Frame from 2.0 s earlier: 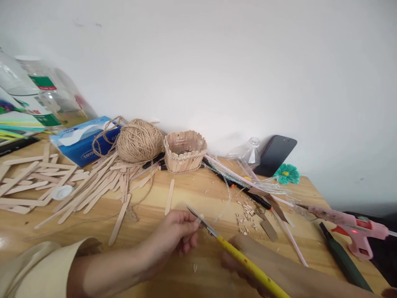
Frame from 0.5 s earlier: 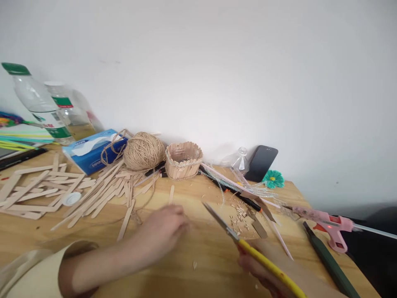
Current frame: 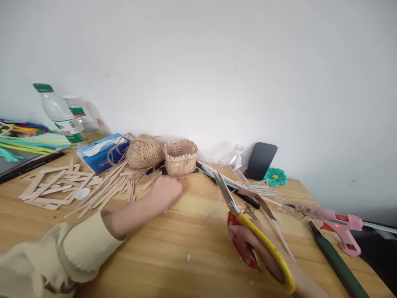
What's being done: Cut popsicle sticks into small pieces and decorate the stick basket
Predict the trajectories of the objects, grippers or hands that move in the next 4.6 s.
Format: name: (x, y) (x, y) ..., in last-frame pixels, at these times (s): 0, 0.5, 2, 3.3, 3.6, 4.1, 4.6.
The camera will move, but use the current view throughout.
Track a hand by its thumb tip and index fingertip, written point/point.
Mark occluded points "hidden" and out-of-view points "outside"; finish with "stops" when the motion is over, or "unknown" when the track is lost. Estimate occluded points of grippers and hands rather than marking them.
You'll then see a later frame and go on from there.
scissors with red and yellow handles: (247, 225) (246, 226) (241, 208) (242, 220) (227, 231) stops
small wood piece: hidden hidden (211, 214) (207, 199) (201, 188) stops
left hand: (171, 186)/(176, 186) (183, 183)/(180, 182) (210, 212)/(206, 218) (208, 201)/(206, 198) (204, 189)/(199, 187) stops
right hand: (229, 222)/(250, 257) (229, 230)/(242, 245) (220, 207)/(226, 207) (219, 220)/(221, 220) (207, 237)/(208, 234) stops

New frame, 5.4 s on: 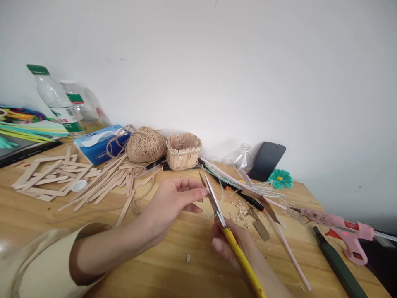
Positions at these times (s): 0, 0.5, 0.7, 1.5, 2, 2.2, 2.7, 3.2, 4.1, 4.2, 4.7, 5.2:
scissors with red and yellow handles: (229, 237) (227, 235) (228, 236) (227, 236) (227, 236) (227, 237) (227, 237) (226, 238) (238, 229) (240, 225) (243, 226) (249, 226)
small wood piece: (207, 191) (206, 191) (207, 191) (205, 192) (205, 193) (206, 193) (206, 192) (205, 194) (207, 195) (203, 210) (175, 244) (177, 247)
left hand: (211, 190)/(209, 192) (210, 190)/(207, 191) (212, 191)/(208, 192) (210, 191)/(207, 193) (210, 191)/(207, 194) (210, 192)/(207, 195) (210, 191)/(208, 193) (208, 193)/(207, 194) (209, 191)/(209, 195) (203, 209)/(202, 212) (169, 238)/(172, 244) (174, 242)/(175, 246)
right hand: (211, 235)/(218, 244) (207, 237)/(215, 240) (208, 236)/(216, 242) (209, 235)/(217, 244) (210, 233)/(219, 245) (210, 233)/(220, 246) (205, 233)/(224, 248) (204, 235)/(224, 247) (229, 222)/(229, 249) (232, 219)/(230, 246) (235, 219)/(240, 250) (240, 217)/(241, 247)

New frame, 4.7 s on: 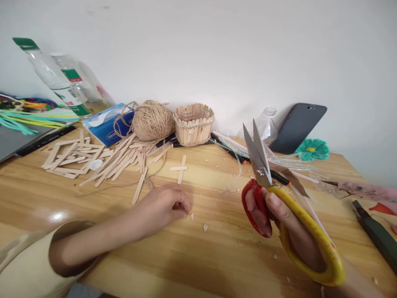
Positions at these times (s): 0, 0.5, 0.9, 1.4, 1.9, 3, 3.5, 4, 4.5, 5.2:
scissors with red and yellow handles: (273, 199) (280, 199) (252, 202) (244, 196) (247, 194) stops
small wood piece: (192, 216) (194, 218) (197, 226) (201, 224) stops
left hand: (186, 211)/(189, 216) (191, 214)/(192, 218) (195, 224)/(194, 224) (199, 223)/(201, 223) (199, 222)/(201, 224) (189, 215)/(199, 218) (192, 214)/(195, 222) (198, 220)/(194, 225) stops
right hand: (263, 191)/(268, 225) (268, 189)/(267, 221) (246, 206)/(252, 198) (248, 205)/(255, 193) (210, 229)/(207, 233) (210, 227)/(208, 233) (211, 222)/(208, 226) (212, 221)/(212, 230) (207, 222)/(205, 229) (206, 223)/(204, 230)

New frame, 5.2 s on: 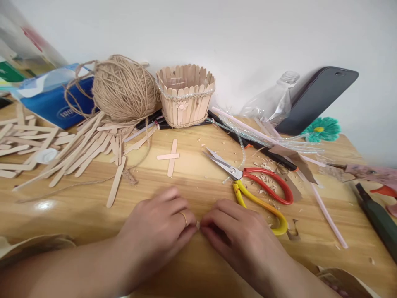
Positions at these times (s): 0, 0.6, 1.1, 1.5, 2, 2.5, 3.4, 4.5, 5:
scissors with red and yellow handles: (253, 185) (253, 185) (253, 185) (253, 185) (253, 185) (253, 185) (270, 184) hidden hidden
small wood piece: (197, 224) (197, 224) (198, 223) (198, 223) (197, 224) (197, 224) (206, 225) hidden hidden
small wood piece: (199, 225) (199, 224) (199, 226) (199, 227) (198, 230) (206, 212) stops
left hand: (195, 220)/(192, 228) (192, 222)/(193, 228) (194, 216)/(194, 226) (195, 216)/(194, 226) (192, 218)/(191, 226) (190, 224)/(194, 222) (209, 231)/(204, 215) unknown
right hand: (205, 223)/(203, 232) (212, 219)/(206, 229) (208, 219)/(203, 229) (207, 217)/(203, 228) (207, 221)/(201, 229) (235, 198)/(223, 198) (266, 196)/(280, 175) unknown

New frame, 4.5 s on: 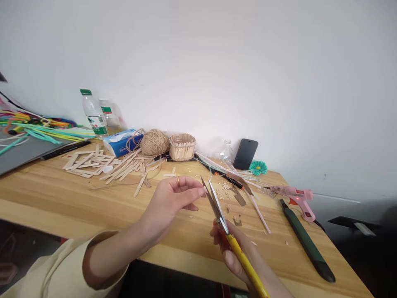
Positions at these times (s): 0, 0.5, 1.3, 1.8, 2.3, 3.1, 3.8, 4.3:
scissors with red and yellow handles: (232, 242) (227, 237) (227, 237) (225, 235) (227, 236) (220, 205) (220, 197) (220, 197)
small wood piece: (205, 190) (205, 191) (205, 192) (205, 191) (203, 193) (185, 212) (182, 207) (182, 207)
left hand: (206, 189)/(203, 188) (207, 189)/(205, 191) (206, 190)/(204, 192) (205, 191)/(205, 192) (203, 189)/(203, 192) (184, 209)/(185, 213) (178, 199)/(182, 201) (188, 207)/(187, 211)
right hand: (220, 249)/(211, 239) (210, 241)/(211, 234) (211, 242)/(213, 237) (211, 240)/(214, 240) (210, 239)/(215, 240) (221, 211)/(222, 200) (196, 206)/(193, 209) (197, 201)/(196, 207)

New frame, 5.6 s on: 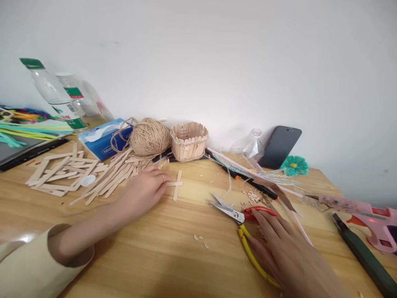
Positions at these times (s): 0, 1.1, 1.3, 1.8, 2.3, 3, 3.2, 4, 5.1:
scissors with red and yellow handles: (251, 229) outside outside outside outside (290, 212) (329, 188) (270, 223) (264, 231)
short cut popsicle stick: (174, 184) (202, 200) (225, 222) hidden hidden (187, 140) (204, 155) (229, 189) (233, 200)
left hand: (166, 181)/(171, 183) (208, 202)/(203, 205) (236, 232)/(230, 236) (307, 285)/(287, 279) unknown
right hand: (253, 236)/(249, 215) (386, 276)/(347, 232) outside/(350, 260) outside outside (264, 219)/(263, 202) (283, 189)/(299, 173) (253, 233)/(247, 216) (255, 249)/(235, 223)

